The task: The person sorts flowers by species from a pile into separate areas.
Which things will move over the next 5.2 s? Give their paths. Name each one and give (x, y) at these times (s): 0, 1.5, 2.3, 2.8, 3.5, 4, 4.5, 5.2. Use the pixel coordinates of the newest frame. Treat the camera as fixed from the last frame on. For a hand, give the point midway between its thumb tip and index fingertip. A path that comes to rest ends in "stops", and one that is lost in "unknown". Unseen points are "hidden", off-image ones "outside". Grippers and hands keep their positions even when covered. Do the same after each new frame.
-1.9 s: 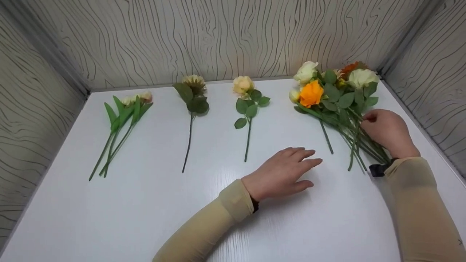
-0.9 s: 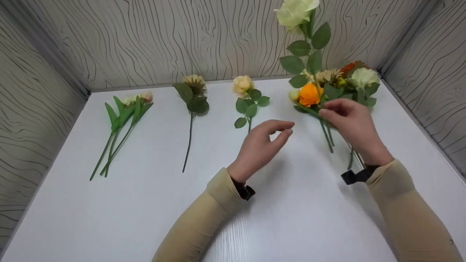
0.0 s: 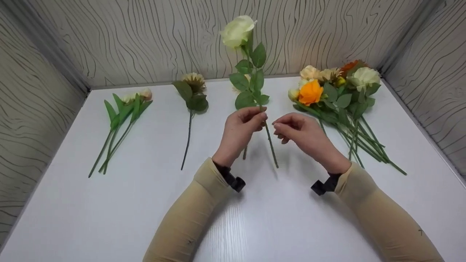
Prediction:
white rose with long stem: (252, 80) (258, 100) (259, 95) stops
orange rose: (333, 114) (333, 114) (333, 114) (333, 114) (330, 91) (270, 98) (253, 84) (252, 94)
left hand: (271, 119) (258, 125) (329, 177) (325, 180) (312, 159) (289, 128) (270, 114) (260, 117)
right hand: (281, 132) (316, 117) (362, 134) (366, 142) (357, 121) (294, 134) (276, 157) (295, 135)

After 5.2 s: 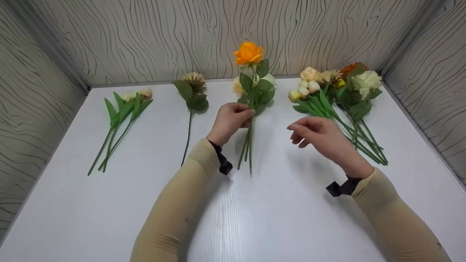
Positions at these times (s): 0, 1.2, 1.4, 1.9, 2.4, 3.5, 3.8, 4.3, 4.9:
orange rose: (253, 95) (251, 103) stops
cream-pink tulip: (330, 114) (330, 114) (330, 114) (330, 114) (330, 114) (324, 111) (313, 103) (306, 82) (310, 91)
left hand: (260, 118) (250, 120) (255, 115) (311, 156) (333, 187) (315, 165) (306, 152) (302, 143) (302, 153)
right hand: (295, 136) (312, 132) (330, 127) (365, 130) (349, 133) (337, 135) (321, 123) (307, 113) (309, 110)

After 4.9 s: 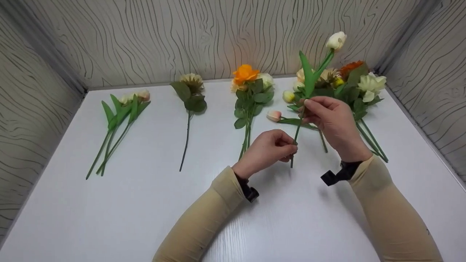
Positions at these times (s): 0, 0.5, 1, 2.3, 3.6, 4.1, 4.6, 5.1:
cream-pink tulip: (309, 91) (302, 95) (249, 94) (111, 126) stops
white tulip with pink blush: (307, 125) (307, 125) (307, 125) (307, 125) (310, 127) (308, 119) (296, 95) (255, 98)
left hand: (302, 152) (298, 139) (242, 127) (113, 142) (319, 180) (315, 177) (294, 144) (276, 124)
right hand: (308, 109) (302, 113) (298, 114) (305, 111) (345, 145) (345, 140) (315, 124) (279, 140)

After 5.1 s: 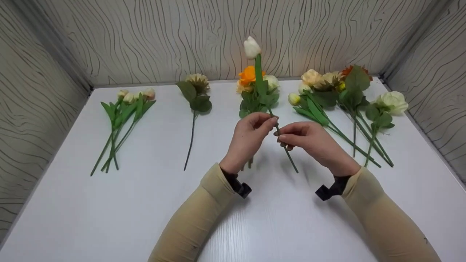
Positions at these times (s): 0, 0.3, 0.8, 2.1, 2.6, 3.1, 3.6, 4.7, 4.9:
white tulip with pink blush: (265, 100) (264, 98) (267, 99) (120, 121) (120, 122) (120, 127) stops
red-orange sunflower: (355, 98) (355, 98) (355, 98) (355, 98) (355, 98) (355, 98) (355, 98) (372, 85) (360, 76)
left hand: (282, 126) (277, 122) (275, 121) (125, 136) (124, 134) (181, 117) (283, 151) (312, 167) (305, 156)
right hand: (284, 143) (278, 152) (276, 154) (281, 147) (280, 148) (298, 137) (351, 124) (363, 129) (349, 125)

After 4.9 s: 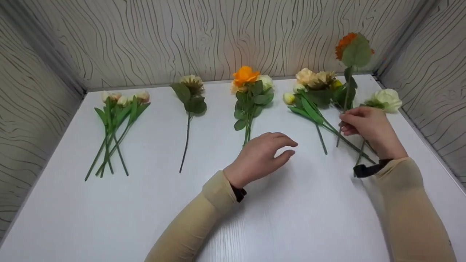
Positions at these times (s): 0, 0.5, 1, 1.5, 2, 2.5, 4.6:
red-orange sunflower: (350, 76) (266, 88) (261, 96) (265, 98) (222, 90) (166, 105) (176, 115)
pale green-white rose: (380, 108) (380, 108) (380, 108) (380, 108) (380, 108) (380, 108) (373, 117)
left hand: (300, 155) (270, 122) (271, 126) (272, 127) (228, 117) (177, 121) (316, 181)
right hand: (344, 123) (280, 151) (271, 158) (270, 156) (271, 151) (272, 152) (375, 130)

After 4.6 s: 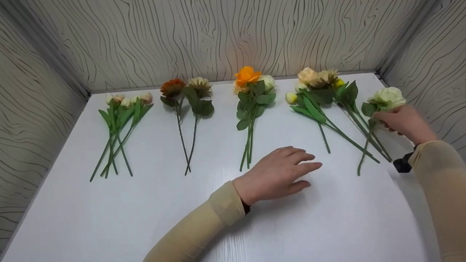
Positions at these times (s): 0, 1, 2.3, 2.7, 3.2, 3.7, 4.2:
pale green-white rose: (376, 116) (388, 112) (290, 75) (279, 79) (282, 85) (265, 93) (263, 100)
left hand: (319, 180) (320, 183) (288, 144) (284, 144) (276, 138) (261, 125) (262, 127)
right hand: (378, 128) (384, 131) (290, 110) (284, 116) (283, 116) (272, 117) (270, 124)

